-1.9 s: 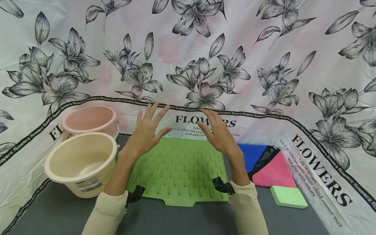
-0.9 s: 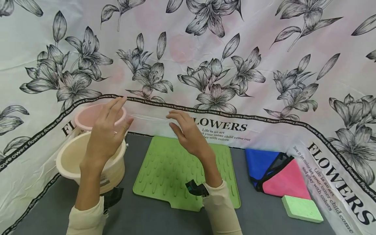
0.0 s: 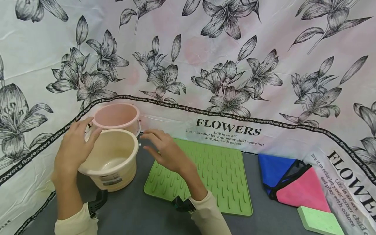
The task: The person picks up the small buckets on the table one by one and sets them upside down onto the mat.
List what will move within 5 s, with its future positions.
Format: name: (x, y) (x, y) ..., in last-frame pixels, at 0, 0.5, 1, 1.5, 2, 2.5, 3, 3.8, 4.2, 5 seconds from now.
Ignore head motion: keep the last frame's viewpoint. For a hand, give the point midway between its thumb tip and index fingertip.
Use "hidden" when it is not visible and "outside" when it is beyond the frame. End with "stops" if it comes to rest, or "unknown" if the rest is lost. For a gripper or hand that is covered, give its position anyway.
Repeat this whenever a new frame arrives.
cream plastic bucket: (110, 160) (110, 160) (112, 161) (118, 164) (120, 165) (131, 156) (143, 155) (158, 156) (163, 155) (174, 147)
left hand: (101, 122) (90, 136) (91, 153) (101, 148) (100, 147) (108, 135) (121, 132) (133, 120) (137, 124) (148, 127)
right hand: (146, 143) (136, 157) (136, 163) (145, 162) (148, 160) (160, 148) (172, 143) (190, 135) (196, 133) (207, 130)

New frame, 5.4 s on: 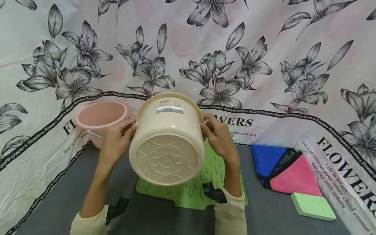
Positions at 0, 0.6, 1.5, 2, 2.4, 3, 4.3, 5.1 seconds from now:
cream plastic bucket: (168, 140) (169, 137) (170, 136) (170, 140) (170, 143) (172, 145) (169, 150) (170, 150)
left hand: (142, 122) (142, 134) (144, 142) (150, 146) (153, 145) (154, 147) (153, 152) (153, 153)
right hand: (201, 121) (201, 124) (194, 121) (183, 132) (182, 135) (183, 138) (178, 141) (183, 139)

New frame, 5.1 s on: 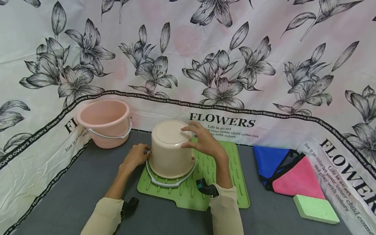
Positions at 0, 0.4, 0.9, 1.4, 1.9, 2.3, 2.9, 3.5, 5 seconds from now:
pink plastic bucket: (106, 123) (106, 123) (106, 123) (106, 123) (106, 124) (106, 124) (102, 126) (104, 140) (103, 148)
left hand: (155, 152) (153, 152) (145, 143) (124, 129) (108, 124) (100, 126) (104, 130) (109, 147) (111, 164)

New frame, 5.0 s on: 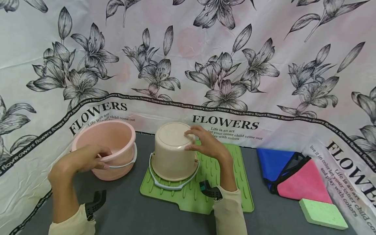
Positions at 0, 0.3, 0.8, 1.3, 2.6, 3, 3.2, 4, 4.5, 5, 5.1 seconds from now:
pink plastic bucket: (106, 149) (105, 153) (106, 156) (105, 156) (128, 142) (144, 151) (157, 152) (207, 128) (208, 133) (213, 125) (216, 125)
left hand: (114, 166) (115, 169) (114, 173) (111, 172) (143, 138) (164, 149) (176, 152) (177, 136) (178, 143) (186, 141) (188, 141)

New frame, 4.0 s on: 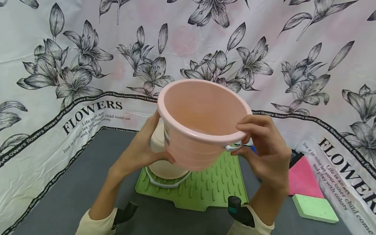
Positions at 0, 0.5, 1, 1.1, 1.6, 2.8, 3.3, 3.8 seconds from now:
pink plastic bucket: (201, 125) (202, 130) (208, 122) (210, 122) (218, 126) (229, 141) (226, 150) hidden
left hand: (171, 133) (173, 140) (181, 138) (183, 138) (193, 138) (210, 146) (208, 139) unknown
right hand: (237, 141) (247, 135) (253, 127) (253, 129) (256, 132) (251, 131) (243, 136) unknown

